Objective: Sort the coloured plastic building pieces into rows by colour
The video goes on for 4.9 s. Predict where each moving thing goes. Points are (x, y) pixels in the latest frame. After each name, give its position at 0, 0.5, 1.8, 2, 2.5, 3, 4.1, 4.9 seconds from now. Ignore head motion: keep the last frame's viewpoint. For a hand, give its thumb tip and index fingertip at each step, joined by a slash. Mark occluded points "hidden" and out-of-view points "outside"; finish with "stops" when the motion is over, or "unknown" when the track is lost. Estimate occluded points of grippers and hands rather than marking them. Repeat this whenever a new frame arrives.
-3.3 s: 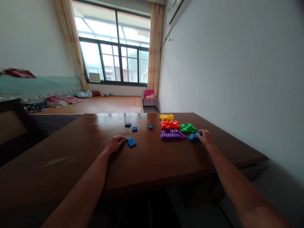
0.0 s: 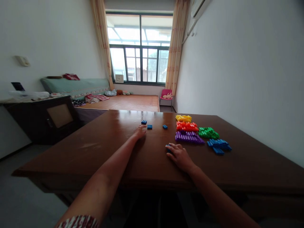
blue ribbed building piece: (169, 151) (170, 149) (219, 151) (219, 151) (219, 151) hidden hidden hidden
blue ribbed building piece: (150, 127) (152, 127) (160, 141) (164, 144) (175, 148) (217, 148) hidden hidden
blue ribbed building piece: (144, 122) (147, 123) (154, 140) (156, 143) (157, 144) (182, 144) hidden hidden
small blue building piece: (165, 127) (165, 127) (165, 127) (165, 127) (165, 127) (165, 127) (165, 127) (193, 140)
left hand: (146, 131)/(147, 127) (155, 129)/(154, 125) (153, 145)/(158, 137) (157, 148)/(160, 138) (160, 149)/(161, 142) (183, 147)/(185, 143) (163, 126)/(163, 123) (193, 144)/(194, 140)
right hand: (169, 154)/(166, 146) (170, 150)/(166, 149) (202, 146)/(201, 143) (168, 147)/(169, 140) (176, 152)/(172, 145) (215, 151)/(216, 145) (237, 151)/(235, 148) (240, 148)/(238, 146)

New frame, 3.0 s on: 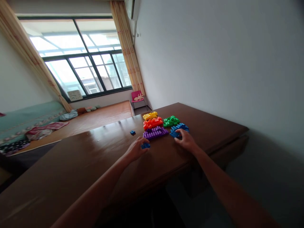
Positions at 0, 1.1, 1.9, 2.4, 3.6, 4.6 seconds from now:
small blue building piece: (133, 132) (133, 132) (155, 137) (172, 130) hidden hidden
bunch of blue building pieces: (180, 129) (180, 129) (180, 129) (180, 129) (176, 132) (135, 144)
bunch of purple building pieces: (156, 133) (156, 133) (156, 133) (156, 133) (156, 133) (123, 156)
left hand: (148, 149)/(149, 143) (130, 134)/(130, 130) (156, 141)/(157, 136) (174, 131)/(172, 127) (123, 147)/(124, 144) (122, 149)/(121, 142)
right hand: (176, 139)/(175, 133) (191, 130)/(191, 128) (193, 126)/(193, 125) (193, 126)/(191, 127) (176, 127)/(178, 125) (131, 140)/(133, 136)

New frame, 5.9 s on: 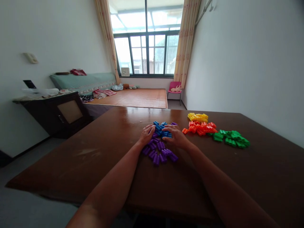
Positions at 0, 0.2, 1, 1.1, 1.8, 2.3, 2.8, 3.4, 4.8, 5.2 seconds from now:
bunch of purple building pieces: (158, 151) (157, 152) (160, 142) stops
bunch of green building pieces: (232, 138) (232, 138) (232, 138) (227, 137) (184, 144) (184, 144) (184, 144) (184, 144) (176, 149) (175, 152)
bunch of orange building pieces: (201, 129) (201, 129) (201, 129) (201, 129) (201, 129) (201, 129) (201, 129) (180, 128) (165, 134) (166, 135)
bunch of yellow building pieces: (198, 117) (198, 117) (198, 117) (198, 117) (198, 117) (198, 117) (196, 118) (183, 123) (161, 127) (160, 126)
right hand: (163, 140)/(161, 131) (162, 165)/(153, 150) (229, 125)/(231, 123) (227, 126)/(227, 125) (203, 116)/(200, 117) (190, 116)/(188, 117) (191, 110)/(193, 112) (177, 118)/(179, 121) (170, 130)/(170, 128) (171, 134)/(170, 130)

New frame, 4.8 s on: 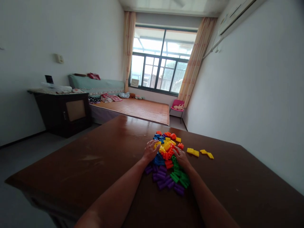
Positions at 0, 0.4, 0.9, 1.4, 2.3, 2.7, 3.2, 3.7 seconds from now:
left hand: (159, 146)/(159, 142) (159, 147)/(160, 144) (160, 148)/(160, 144) (148, 142)/(149, 139) (183, 222)/(190, 197) (167, 188)/(172, 177) (149, 154)/(151, 146) (135, 137)/(136, 136)
right hand: (174, 151)/(173, 148) (175, 155)/(174, 150) (175, 153)/(174, 148) (153, 141)/(153, 137) (183, 189)/(179, 166) (166, 170)/(163, 157) (155, 149)/(153, 141) (202, 146)/(199, 145)

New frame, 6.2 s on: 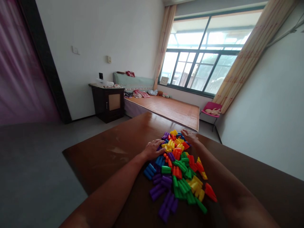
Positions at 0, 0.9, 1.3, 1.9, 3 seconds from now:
left hand: (165, 150)/(165, 142) (162, 143)/(164, 141) (160, 138)/(163, 140) (165, 140)/(168, 140) (181, 189)/(192, 188)
right hand: (180, 131)/(181, 131) (177, 200)/(171, 174) (165, 177)/(164, 161) (208, 178)/(208, 172) (218, 184)/(212, 178)

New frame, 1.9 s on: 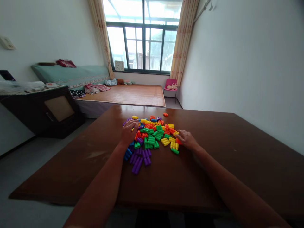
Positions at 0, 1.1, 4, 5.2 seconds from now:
left hand: (138, 124)/(141, 123) (161, 151)/(167, 147) unknown
right hand: (175, 135)/(175, 132) (182, 135)/(178, 134) (184, 130)/(180, 131) (184, 126)/(180, 128)

